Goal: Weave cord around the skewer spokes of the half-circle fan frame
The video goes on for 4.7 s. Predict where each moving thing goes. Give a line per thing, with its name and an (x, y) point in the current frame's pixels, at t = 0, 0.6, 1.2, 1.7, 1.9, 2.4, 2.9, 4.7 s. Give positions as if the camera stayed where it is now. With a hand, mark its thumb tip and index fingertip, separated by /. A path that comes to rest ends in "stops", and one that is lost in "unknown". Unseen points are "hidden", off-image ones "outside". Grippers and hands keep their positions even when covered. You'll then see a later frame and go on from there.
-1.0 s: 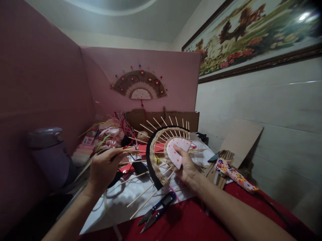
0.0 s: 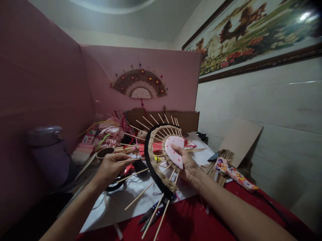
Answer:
half-circle fan frame with skewer spokes: (162, 159) (161, 158) (161, 161) (163, 157) (163, 157) (162, 159) (171, 151) (161, 159)
black cord: (134, 159) (135, 161) (127, 154) (131, 153) (137, 154) (138, 150) (128, 138) (138, 155)
left hand: (135, 160)/(135, 161) (137, 160)/(136, 163) (123, 155)/(125, 154) (127, 155)/(131, 151) (133, 158)/(136, 156) (134, 152)/(136, 153) (125, 138)/(125, 137) (143, 153)/(141, 152)

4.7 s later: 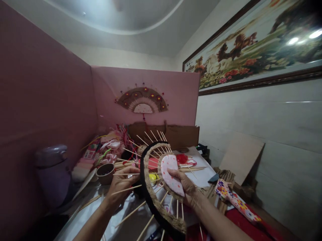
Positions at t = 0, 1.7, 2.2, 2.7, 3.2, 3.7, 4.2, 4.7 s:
half-circle fan frame with skewer spokes: (161, 181) (167, 160) (155, 171) (145, 185) (143, 186) (139, 183) (134, 180) (135, 180)
black cord: (138, 176) (108, 201) (108, 201) (175, 175) (183, 173) (192, 160) (172, 178) (174, 183)
left hand: (143, 176)/(141, 173) (144, 168)/(146, 163) (140, 171)/(140, 168) (136, 171)/(138, 170) (134, 172)/(136, 171) unknown

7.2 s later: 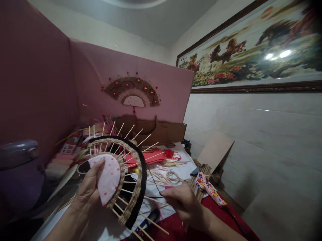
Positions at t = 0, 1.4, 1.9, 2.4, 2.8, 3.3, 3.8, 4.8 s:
half-circle fan frame with skewer spokes: (117, 173) hidden hidden (114, 163) (113, 159) (111, 156) (106, 155) (103, 153)
black cord: (159, 193) (159, 195) (147, 201) (145, 204) (147, 197) (146, 194) (147, 194) (170, 187)
right hand: (168, 200)/(162, 199) (169, 202)/(163, 204) (153, 216)/(151, 222) (149, 202)/(141, 210) (148, 194)/(139, 206) (147, 192)/(137, 206) (147, 192)/(138, 201) (175, 194)/(171, 197)

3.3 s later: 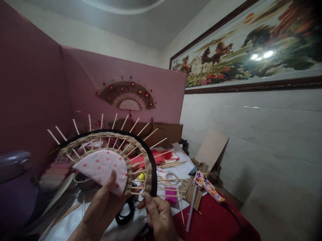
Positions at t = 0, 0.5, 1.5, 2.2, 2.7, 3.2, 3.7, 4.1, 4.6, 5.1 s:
half-circle fan frame with skewer spokes: (109, 162) (104, 161) (101, 160) (104, 158) (107, 160) (108, 161) (107, 159) (109, 160) (110, 161) (103, 160)
black cord: (146, 197) (147, 197) (170, 189) (176, 188) (166, 206) (157, 211) (177, 206) (176, 204) (155, 210) (154, 206)
left hand: (121, 171)/(128, 164) (128, 180)/(138, 167) (123, 180)/(130, 172) (125, 180)/(133, 172) (131, 180)/(141, 174) (131, 180)/(139, 172) (126, 179)/(133, 171) (127, 180)/(133, 175) (130, 180)/(135, 172) (130, 179)/(140, 172)
right hand: (147, 196)/(138, 211) (148, 196)/(138, 205) (175, 195)/(171, 199) (183, 195)/(179, 198) (174, 221)/(167, 213) (163, 226)/(157, 222) (184, 214)/(179, 213) (182, 213)/(178, 218) (157, 220)/(154, 226) (156, 216)/(152, 220)

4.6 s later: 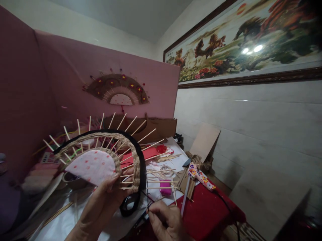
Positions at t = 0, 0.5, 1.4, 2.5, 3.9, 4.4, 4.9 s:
half-circle fan frame with skewer spokes: (100, 159) (91, 158) (92, 157) (94, 157) (100, 160) (102, 160) (93, 159)
black cord: (148, 204) (148, 199) (170, 179) (151, 187) (136, 197) (142, 194) (144, 194)
left hand: (122, 176)/(127, 168) (123, 175)/(133, 168) (118, 173)/(124, 166) (121, 174)/(129, 168) (115, 168)/(131, 162) (118, 169)/(131, 164) (121, 178)/(124, 168)
right hand: (151, 213)/(148, 219) (150, 209)/(146, 213) (175, 181)/(173, 183) (149, 195)/(151, 200) (130, 209)/(129, 205) (144, 197)/(141, 193) (150, 200)/(149, 182)

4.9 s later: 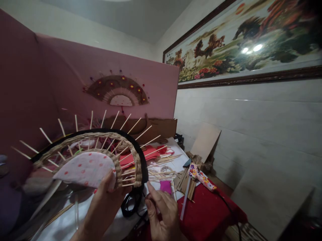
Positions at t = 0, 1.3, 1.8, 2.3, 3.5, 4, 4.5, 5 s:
half-circle fan frame with skewer spokes: (93, 160) (92, 158) (93, 157) (92, 157) (108, 164) (106, 167) (93, 161) (80, 155)
black cord: (144, 195) (144, 193) (143, 192) (144, 192) (148, 194) (140, 196) (133, 198) (136, 199)
left hand: (121, 179)/(124, 169) (122, 178)/(127, 167) (120, 171)/(128, 164) (121, 172)/(127, 168) unknown
right hand: (150, 201)/(149, 183) (146, 195)/(147, 174) (146, 194)/(147, 172) (147, 193)/(150, 171) (149, 188)/(147, 206) unknown

